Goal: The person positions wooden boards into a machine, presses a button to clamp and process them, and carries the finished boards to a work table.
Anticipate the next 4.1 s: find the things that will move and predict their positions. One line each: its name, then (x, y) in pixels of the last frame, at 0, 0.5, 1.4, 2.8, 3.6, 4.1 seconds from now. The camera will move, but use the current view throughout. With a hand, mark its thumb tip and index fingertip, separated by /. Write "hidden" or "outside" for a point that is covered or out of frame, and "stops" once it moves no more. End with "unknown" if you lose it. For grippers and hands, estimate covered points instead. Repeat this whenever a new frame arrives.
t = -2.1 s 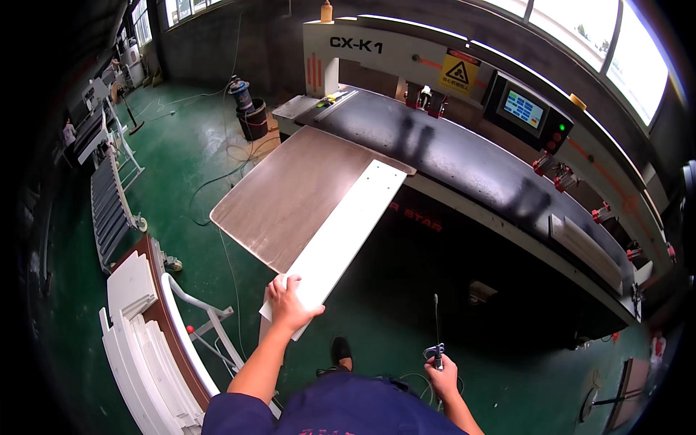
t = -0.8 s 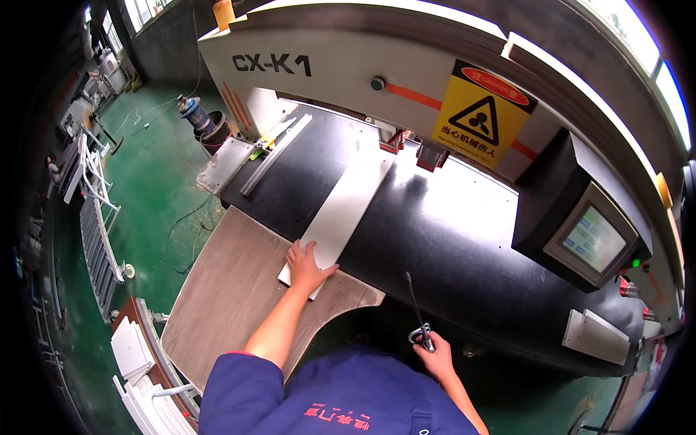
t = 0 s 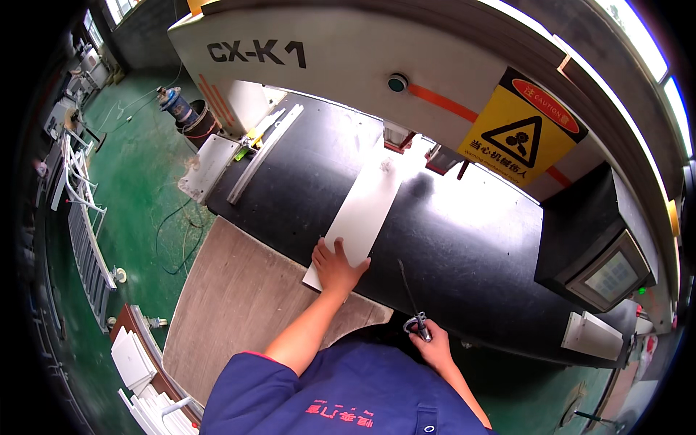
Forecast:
long-nozzle air blow gun: (419, 323) (414, 319) (424, 314) (435, 281) (442, 272) (440, 270)
right hand: (412, 335)/(416, 330) (405, 331)/(409, 324) (411, 324)/(415, 321) (426, 294)/(428, 291) (434, 288)/(436, 287) (433, 285)/(436, 284)

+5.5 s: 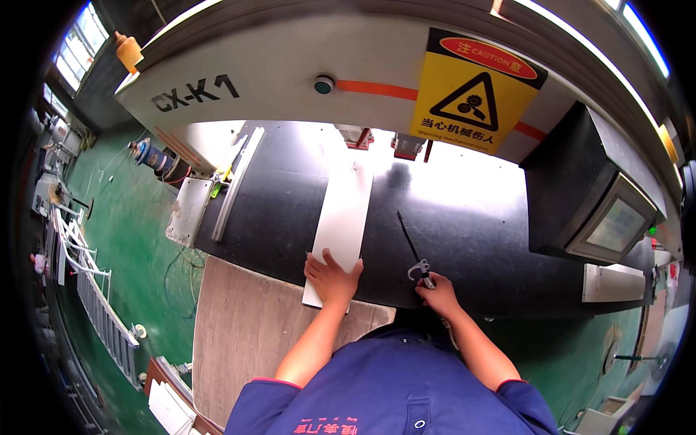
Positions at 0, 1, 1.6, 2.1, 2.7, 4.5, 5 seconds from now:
long-nozzle air blow gun: (422, 272) (409, 265) (405, 233) (409, 233) (404, 214) (367, 272) (417, 302)
left hand: (357, 261)/(324, 251) (357, 262)/(325, 247) (358, 256)/(327, 240) stops
right hand: (418, 287)/(421, 287) (403, 282)/(406, 279) (395, 256)/(397, 252) (395, 258)/(399, 253) (391, 242)/(393, 236) (368, 296)/(367, 289) (415, 311)/(422, 314)

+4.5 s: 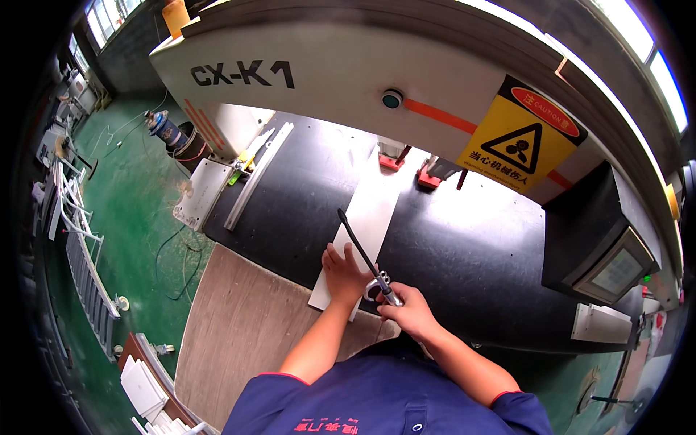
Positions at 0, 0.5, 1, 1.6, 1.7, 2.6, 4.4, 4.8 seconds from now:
long-nozzle air blow gun: (383, 285) (421, 320) (426, 322) (455, 303) (457, 302) (461, 302) (460, 302) (447, 308)
right hand: (381, 309)/(380, 301) (418, 328)/(424, 332) (421, 337)/(425, 340) (446, 316)/(450, 319) (449, 315)/(452, 317) (452, 314)/(454, 315) (452, 317)/(456, 318) (443, 324)/(448, 324)

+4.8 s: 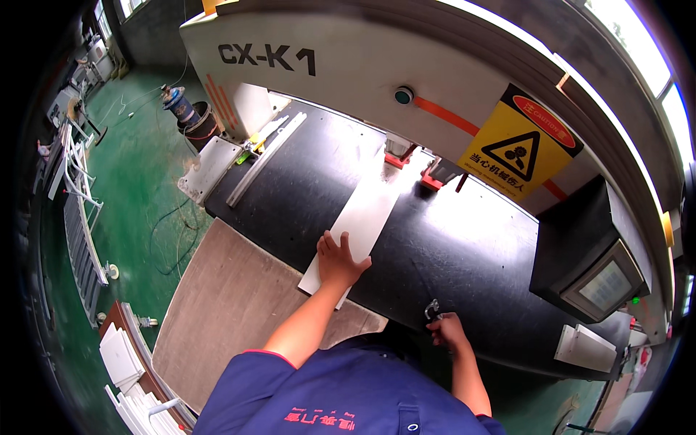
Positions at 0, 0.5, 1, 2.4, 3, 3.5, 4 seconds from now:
white drilled wooden board: (360, 223) (362, 227) (370, 273) (385, 236) (402, 238) (403, 244) (404, 262)
long-nozzle air blow gun: (434, 311) (439, 319) (437, 318) (444, 326) (433, 323) (432, 331) (442, 343)
left hand: (366, 259)/(342, 232) (356, 270)/(338, 242) (310, 276)/(330, 254) (413, 282)/(396, 248) (419, 293)/(412, 254) (414, 299)/(411, 261) (399, 306)/(401, 277)
right hand: (428, 326)/(433, 327) (431, 335)/(435, 338) (429, 331)/(433, 336) (433, 339)/(437, 340) (425, 335)/(430, 329) (421, 342)/(427, 335) (428, 349)/(433, 344)

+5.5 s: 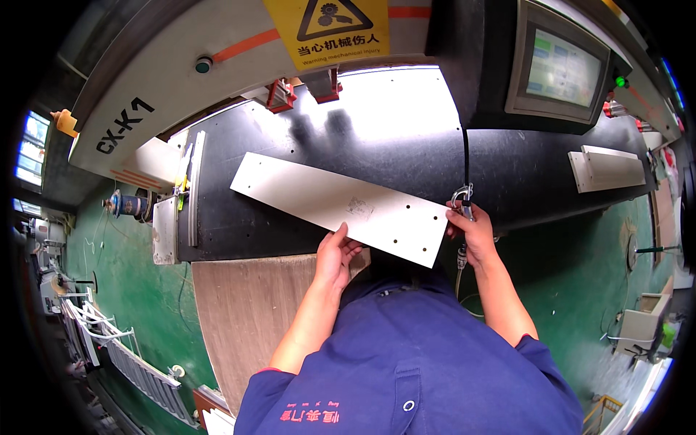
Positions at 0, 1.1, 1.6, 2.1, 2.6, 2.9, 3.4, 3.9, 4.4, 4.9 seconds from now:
white drilled wooden board: (339, 204) (334, 201) (339, 198) (337, 190) (337, 185) stops
long-nozzle air blow gun: (464, 199) (450, 207) (448, 229) (430, 255) (441, 251) (442, 246) (443, 245) (427, 248) (430, 251) (441, 247)
left hand: (343, 225)/(350, 227) (340, 232)/(325, 216) (354, 226)/(339, 197) (354, 217)/(337, 186) (354, 210)/(333, 179) (347, 184)/(323, 155) (317, 97)/(290, 76) (300, 98)/(285, 78) (316, 110)/(295, 80) (348, 120)/(335, 83)
right hand: (448, 212)/(449, 206) (449, 223)/(452, 217) (445, 244)/(451, 246) (438, 268)/(444, 268) (445, 267)/(451, 265) (445, 263)/(451, 263) (443, 260)/(447, 263) (433, 262)/(435, 263) (430, 263)/(434, 264) (437, 259)/(442, 262)

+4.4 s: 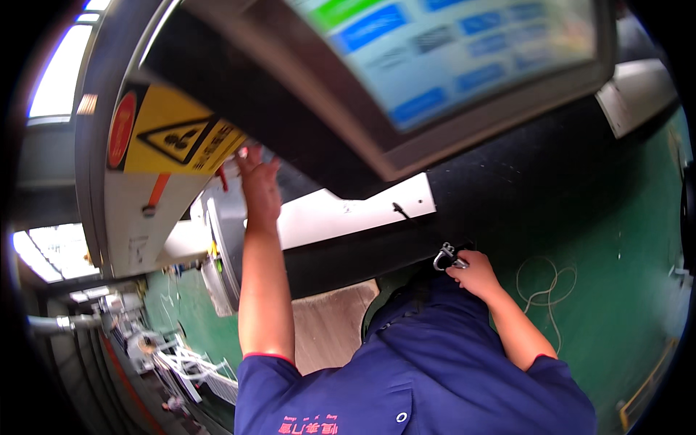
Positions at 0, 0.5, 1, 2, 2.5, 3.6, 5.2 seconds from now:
white drilled wooden board: (335, 215) (335, 215) (333, 212) (309, 171) (303, 154) (302, 136) (199, 196)
long-nozzle air blow gun: (447, 257) (456, 252) (453, 254) (455, 248) (449, 245) (462, 277) (448, 247)
left hand: (271, 166)/(244, 141) (299, 168)/(272, 133) (355, 233)/(336, 209) (335, 178)/(315, 163) (327, 151)/(308, 141) (317, 125)/(309, 122) (159, 204)/(139, 204)
right hand: (448, 271)/(454, 269) (453, 267)/(460, 268) (453, 268)/(459, 269) (454, 265)/(461, 265) (448, 260)/(455, 261) (458, 291)/(464, 291) (446, 263)/(450, 258)

